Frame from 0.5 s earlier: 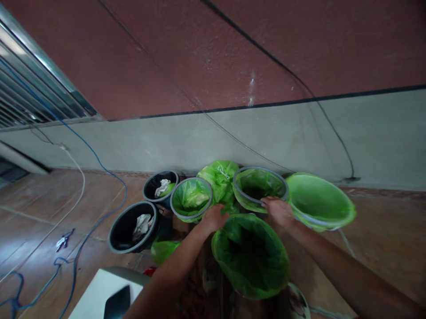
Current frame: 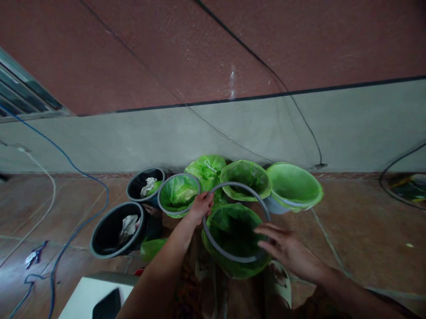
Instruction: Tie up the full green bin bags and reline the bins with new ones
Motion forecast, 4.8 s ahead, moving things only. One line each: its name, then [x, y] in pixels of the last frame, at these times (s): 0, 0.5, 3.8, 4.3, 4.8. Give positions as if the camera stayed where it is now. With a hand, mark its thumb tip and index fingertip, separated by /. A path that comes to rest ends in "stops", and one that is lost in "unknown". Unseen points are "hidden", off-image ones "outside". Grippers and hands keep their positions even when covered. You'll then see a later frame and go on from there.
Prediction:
grey plastic bin rim ring: [236, 222] [246, 239] [237, 238] [240, 237] [242, 238]
left hand: [216, 194]/[216, 197] [221, 208]/[222, 213] [215, 215]/[214, 217] [218, 215]/[216, 214] [218, 208]/[217, 207]
right hand: [262, 239]/[253, 230] [269, 225]/[269, 226] [260, 231]/[261, 236] unknown

